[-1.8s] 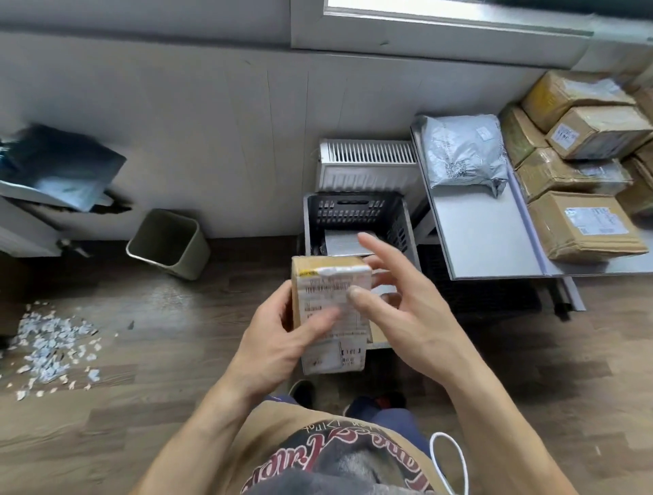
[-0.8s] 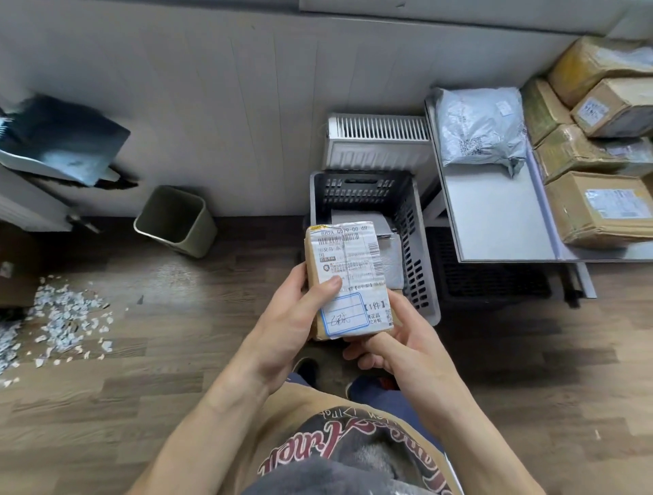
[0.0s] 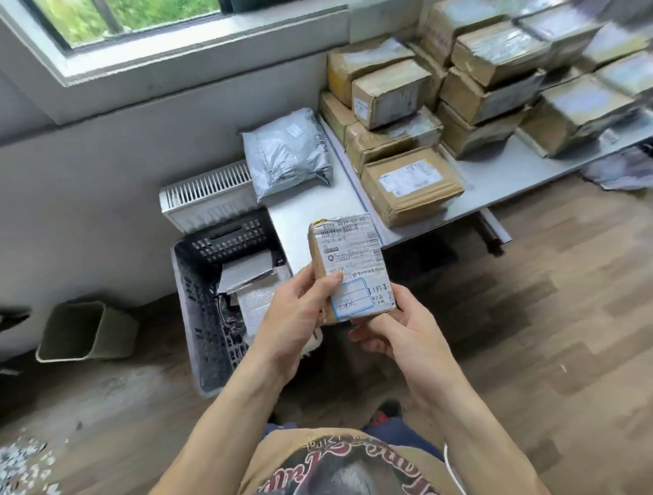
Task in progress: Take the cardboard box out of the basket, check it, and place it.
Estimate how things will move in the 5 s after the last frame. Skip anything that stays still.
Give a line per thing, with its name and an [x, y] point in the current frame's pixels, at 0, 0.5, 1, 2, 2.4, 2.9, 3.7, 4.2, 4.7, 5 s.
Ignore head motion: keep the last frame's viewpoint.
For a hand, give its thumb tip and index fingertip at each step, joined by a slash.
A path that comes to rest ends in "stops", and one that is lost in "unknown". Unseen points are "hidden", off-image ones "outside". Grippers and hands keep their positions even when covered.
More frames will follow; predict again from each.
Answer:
small cardboard box with white label and yellow tape corner: [351, 268] [469, 221] [499, 125] outside [465, 2] stops
left hand: [335, 278]/[348, 265] [486, 223]/[488, 206] [508, 110]/[499, 103] outside [491, 4]/[476, 10] [450, 160]/[449, 150] [336, 352]/[333, 340] [242, 336]/[247, 329] [225, 321]/[232, 320] [226, 317]/[232, 318]
right hand: [369, 321]/[364, 289] [506, 262]/[498, 232] [543, 144]/[540, 126] outside outside [469, 145]/[460, 143] [346, 347]/[329, 352] [252, 331]/[238, 332] [249, 315]/[250, 314] [255, 329]/[269, 324]

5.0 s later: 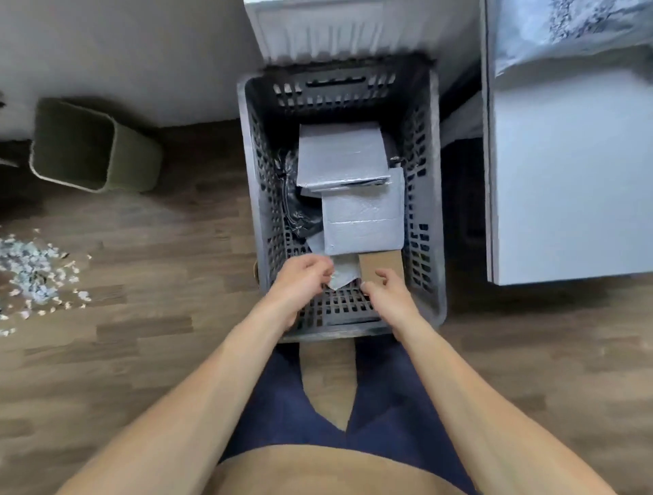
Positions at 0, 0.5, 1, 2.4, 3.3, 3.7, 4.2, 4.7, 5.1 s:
cardboard box with barcode label and blue stripe: [381, 267] [374, 257] [372, 266] [348, 302] [510, 367] [649, 490] hidden hidden hidden
square cardboard box with torn tape corner: hidden [363, 231] [377, 217] [361, 148] [621, 196] [621, 196] [621, 196] hidden hidden
left hand: [330, 261]/[338, 264] [345, 250]/[339, 222] [376, 217]/[341, 208] [363, 170]/[358, 170] [629, 315]/[511, 255] outside/[641, 444] unknown
right hand: [361, 283]/[374, 270] [363, 265]/[391, 236] [362, 248]/[382, 231] [354, 286]/[351, 256] [589, 372]/[546, 302] outside unknown

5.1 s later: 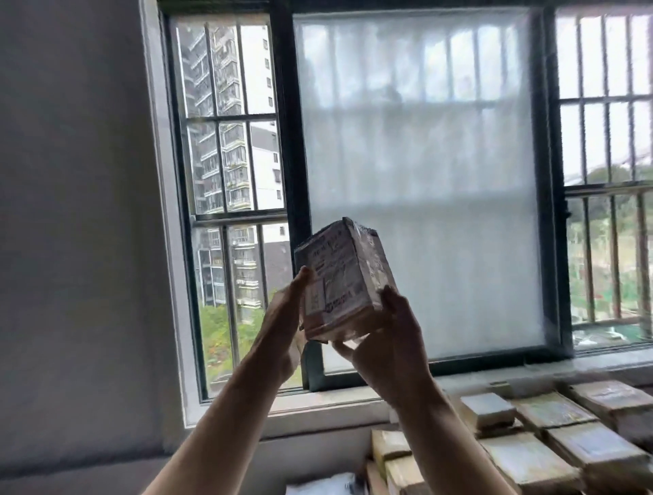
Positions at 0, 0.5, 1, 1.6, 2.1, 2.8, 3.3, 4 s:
cardboard box with barcode label and blue stripe: [345, 280] [371, 346] [381, 344] [365, 337] [392, 384] [439, 388] [531, 439] outside
left hand: [313, 270]/[330, 276] [368, 356]/[367, 258] [376, 370]/[363, 300] [366, 350]/[340, 308] [364, 340]/[356, 304] [395, 335]/[390, 328] [484, 388]/[491, 400] [573, 478]/outside
right hand: [373, 288]/[346, 291] [384, 321]/[376, 333] [406, 279]/[395, 291] [385, 362]/[386, 297] [417, 369]/[388, 326] [465, 362]/[439, 315] [578, 455]/[575, 410] outside

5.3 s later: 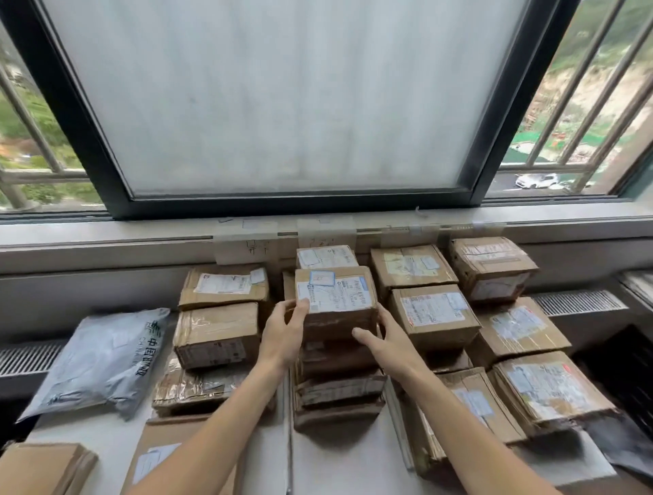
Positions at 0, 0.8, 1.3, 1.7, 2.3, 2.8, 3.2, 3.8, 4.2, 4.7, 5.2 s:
square cardboard box with torn tape corner: [46, 470] [46, 470] [46, 470] [46, 470] outside outside [22, 465] hidden hidden hidden hidden
left hand: [305, 297]/[304, 301] [191, 494]/[202, 485] outside outside outside outside outside unknown
right hand: [357, 333]/[363, 304] [261, 482]/[292, 426] outside outside outside outside outside unknown

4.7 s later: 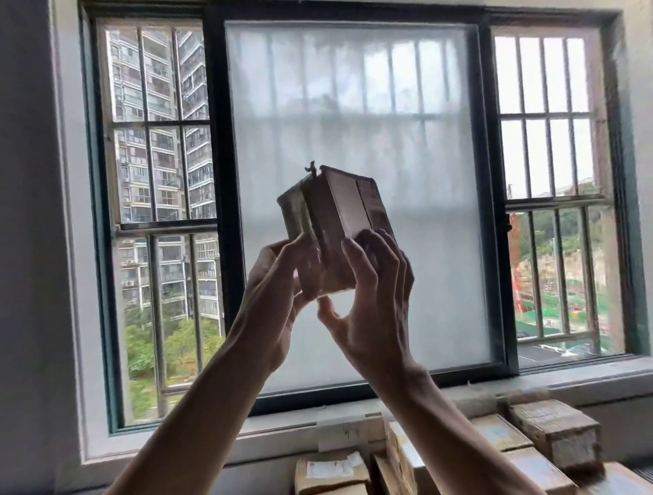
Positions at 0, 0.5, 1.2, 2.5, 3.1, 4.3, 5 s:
square cardboard box with torn tape corner: [335, 231] [321, 252] [319, 284] outside outside outside [339, 488]
left hand: [312, 241]/[317, 246] [284, 254]/[310, 252] [285, 271]/[296, 271] outside outside [292, 484]/outside outside/[306, 491]
right hand: [321, 287]/[353, 235] [338, 294]/[370, 252] [325, 339]/[352, 291] outside outside outside outside/[359, 487]

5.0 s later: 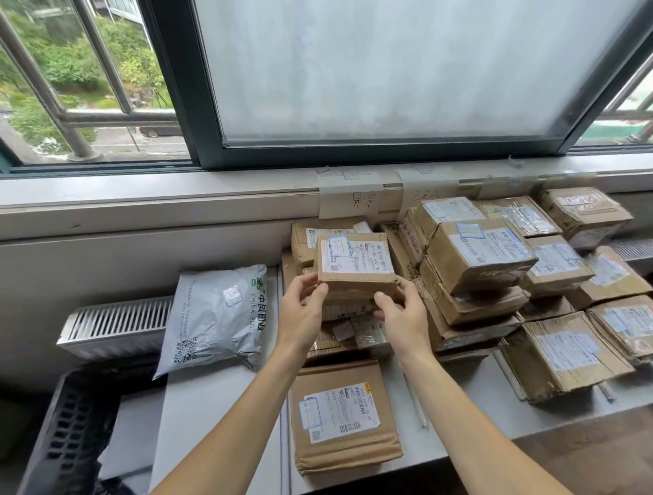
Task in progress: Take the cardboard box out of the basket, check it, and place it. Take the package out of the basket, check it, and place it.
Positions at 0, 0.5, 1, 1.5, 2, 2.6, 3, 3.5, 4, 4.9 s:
square cardboard box with torn tape corner: [355, 265] [337, 228] [337, 228] [337, 228] [337, 228] [337, 228] [337, 228] [337, 228] [337, 228] hidden
wide cardboard box marked 18 with white label: [343, 416] [343, 416] [343, 412] [356, 406] [342, 314] [342, 311] [351, 309] [351, 309] [351, 309] hidden
left hand: [321, 285]/[321, 275] [303, 268]/[298, 256] [292, 378]/[293, 372] [325, 380]/[307, 372] [311, 316]/[297, 324] [338, 339]/[298, 328] [314, 410]/[266, 402] outside outside outside
right hand: [381, 293]/[388, 275] [364, 282]/[369, 260] [381, 388]/[378, 373] [394, 391]/[408, 372] [393, 344]/[404, 323] [404, 353]/[414, 333] [339, 417]/[339, 406] outside outside outside

